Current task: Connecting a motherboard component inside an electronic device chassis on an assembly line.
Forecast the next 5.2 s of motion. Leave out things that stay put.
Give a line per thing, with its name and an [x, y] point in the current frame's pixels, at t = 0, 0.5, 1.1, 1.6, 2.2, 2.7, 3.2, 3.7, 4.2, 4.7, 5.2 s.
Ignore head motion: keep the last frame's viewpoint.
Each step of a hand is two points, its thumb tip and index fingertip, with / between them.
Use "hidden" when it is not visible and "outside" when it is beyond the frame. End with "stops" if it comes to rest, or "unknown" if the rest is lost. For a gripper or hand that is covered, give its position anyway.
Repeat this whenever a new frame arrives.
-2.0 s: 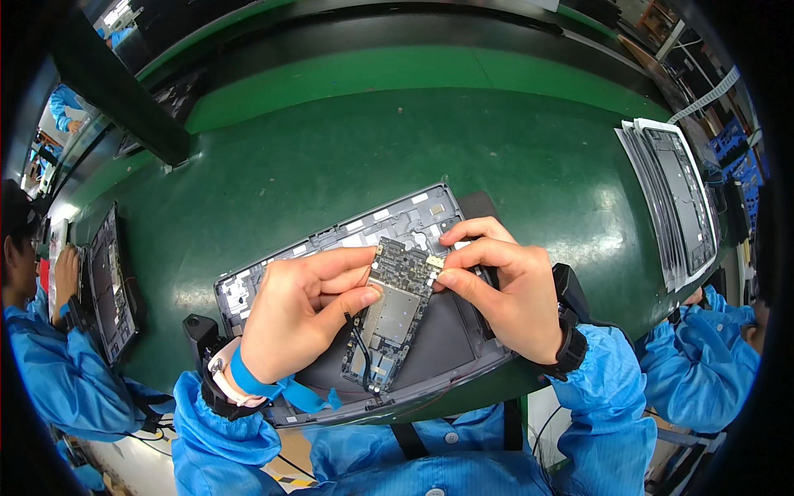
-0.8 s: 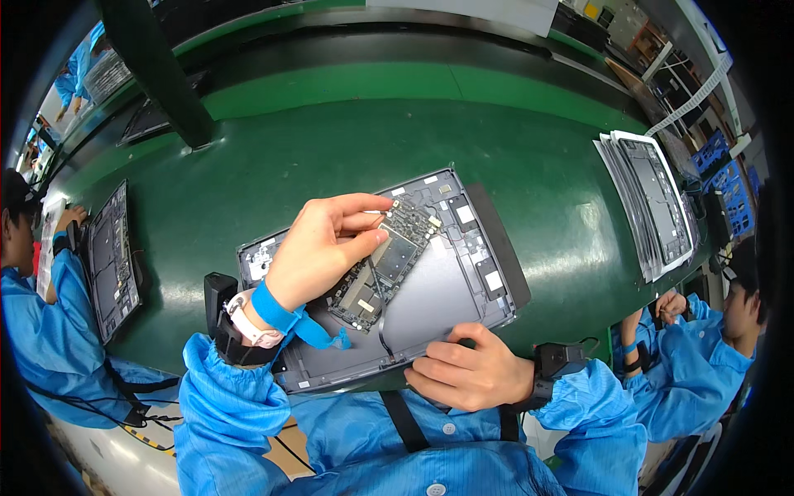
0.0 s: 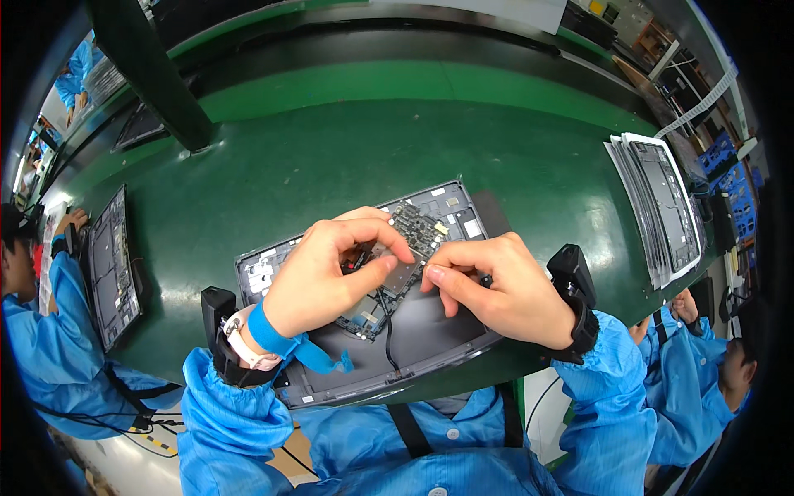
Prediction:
motherboard with metal shield: [392, 269] [390, 274] [389, 267] [400, 279] [401, 283] [399, 283] [394, 287] [388, 280] [369, 241] [364, 250] [363, 249]
left hand: [389, 262]/[401, 261] [404, 272]/[402, 264] [401, 273]/[400, 266] [392, 275]/[403, 259] [395, 284]/[406, 265] [392, 275]/[399, 218] [382, 280]/[392, 217] [376, 274]/[389, 209] [358, 244]/[370, 196] [355, 246]/[367, 217] [354, 265]/[367, 224]
right hand: [436, 274]/[432, 287] [431, 283]/[432, 277] [427, 274]/[431, 269] [456, 260]/[456, 254] [453, 263]/[456, 256] [452, 262]/[453, 255] [449, 266]/[454, 258] [446, 265]/[449, 257] [446, 255]/[444, 246] [447, 264]/[436, 256] [447, 264]/[434, 257]

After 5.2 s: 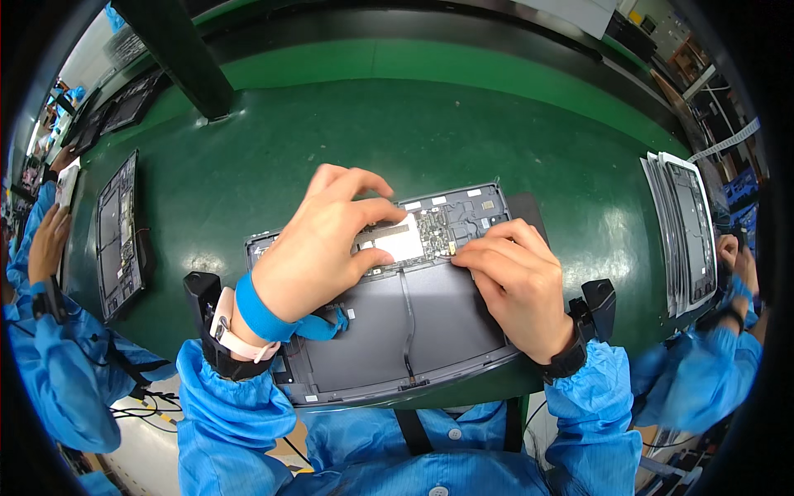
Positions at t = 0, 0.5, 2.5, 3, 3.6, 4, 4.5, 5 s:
gray laptop chassis on black pad: [397, 298] [397, 298] [398, 293] [399, 291] [422, 51] [385, 38] [357, 37] [357, 37]
motherboard with metal shield: [391, 242] [385, 240] [376, 253] [373, 245] [425, 29] [381, 20] [356, 20] [356, 20]
left hand: [379, 258]/[398, 215] [368, 250]/[375, 178] [288, 163]/[291, 157] [274, 158]/[279, 156] [297, 142]/[247, 117] [304, 139]/[256, 115] unknown
right hand: [477, 267]/[466, 259] [455, 244]/[449, 231] [530, 273]/[521, 241] [497, 277]/[494, 222] [488, 67]/[489, 62] [447, 36]/[449, 32] [469, 37]/[493, 14] [451, 54]/[449, 11]

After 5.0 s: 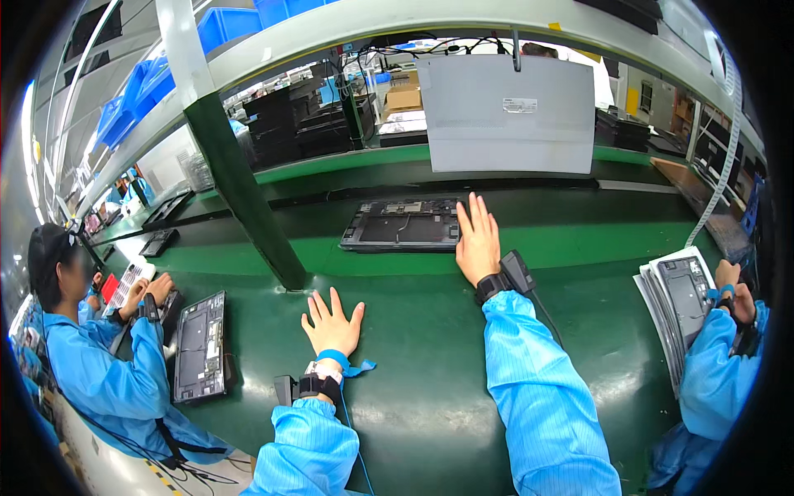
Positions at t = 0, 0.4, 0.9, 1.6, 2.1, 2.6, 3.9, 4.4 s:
right hand: [466, 239]/[460, 204] [432, 292]/[437, 258] [416, 336]/[420, 298] [384, 362]/[385, 337] [386, 332]/[388, 316] [399, 306]/[403, 307] [442, 273]/[443, 292] [439, 267]/[442, 293]

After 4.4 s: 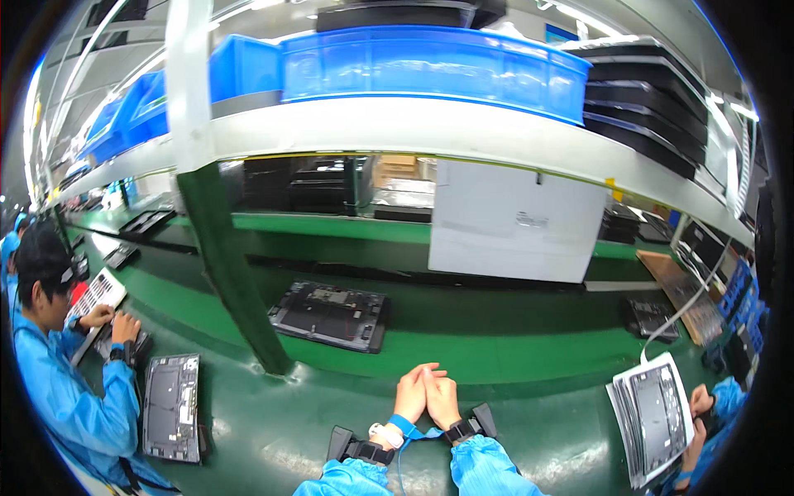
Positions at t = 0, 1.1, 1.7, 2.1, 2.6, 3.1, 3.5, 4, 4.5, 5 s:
left hand: [426, 369]/[435, 365] [433, 362]/[444, 365] [431, 362]/[442, 361] [431, 363]/[442, 363] [433, 359]/[443, 361] [427, 351]/[430, 344] [434, 358]/[439, 356] [434, 357]/[439, 357] [434, 358]/[440, 357] [428, 353]/[429, 344]
right hand: [425, 370]/[422, 391] [430, 363]/[423, 373] [429, 363]/[419, 374] [432, 361]/[420, 379] [431, 363]/[421, 375] [433, 363]/[435, 353] [428, 370]/[431, 360] [429, 369]/[430, 359] [429, 371]/[430, 359] [460, 350]/[462, 347]

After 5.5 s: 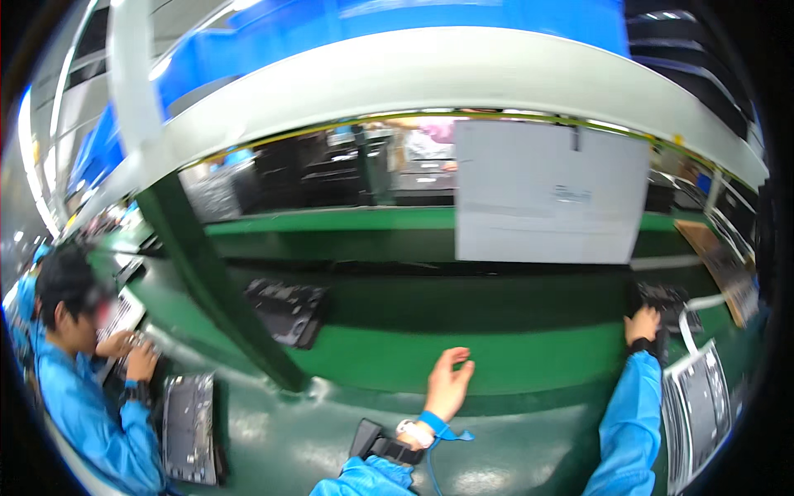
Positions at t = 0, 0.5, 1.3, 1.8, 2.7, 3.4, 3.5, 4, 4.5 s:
gray laptop chassis on black pad: [666, 308] [657, 302] [547, 348] [519, 369] outside outside stops
motherboard with metal shield: [663, 294] [648, 288] [526, 333] [493, 354] outside outside outside [413, 491] [404, 490]
left hand: [469, 362]/[464, 352] [472, 361]/[466, 349] [494, 361]/[486, 350] [496, 367]/[466, 342] [380, 495]/[376, 456] outside/[343, 482] outside/[331, 478] outside/[433, 488] outside/[422, 487]
right hand: [624, 320]/[645, 304] [629, 301]/[631, 304] [540, 400]/[547, 358] [495, 414]/[496, 380] outside/[542, 468] outside outside/[541, 490] outside outside

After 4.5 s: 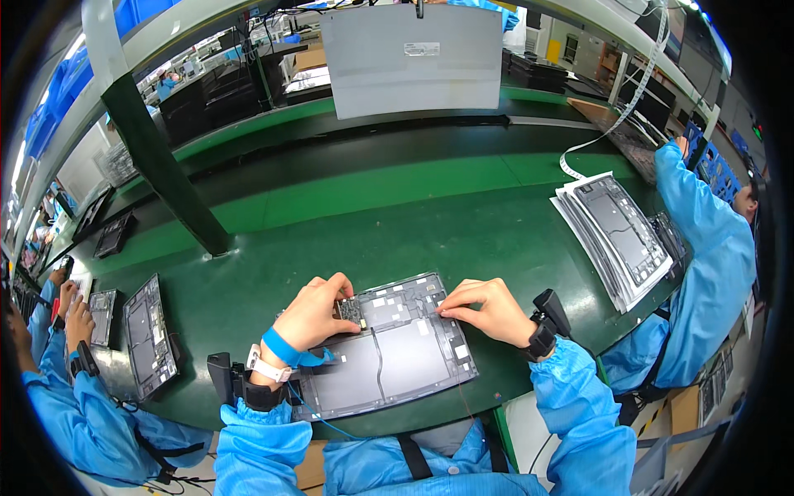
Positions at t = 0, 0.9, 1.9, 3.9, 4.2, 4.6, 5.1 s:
motherboard with metal shield: [337, 315] [377, 329] [389, 334] stops
left hand: [357, 331]/[348, 298] [390, 303]/[387, 288] [399, 307]/[390, 291] stops
right hand: [447, 315]/[440, 306] [431, 311]/[429, 305] stops

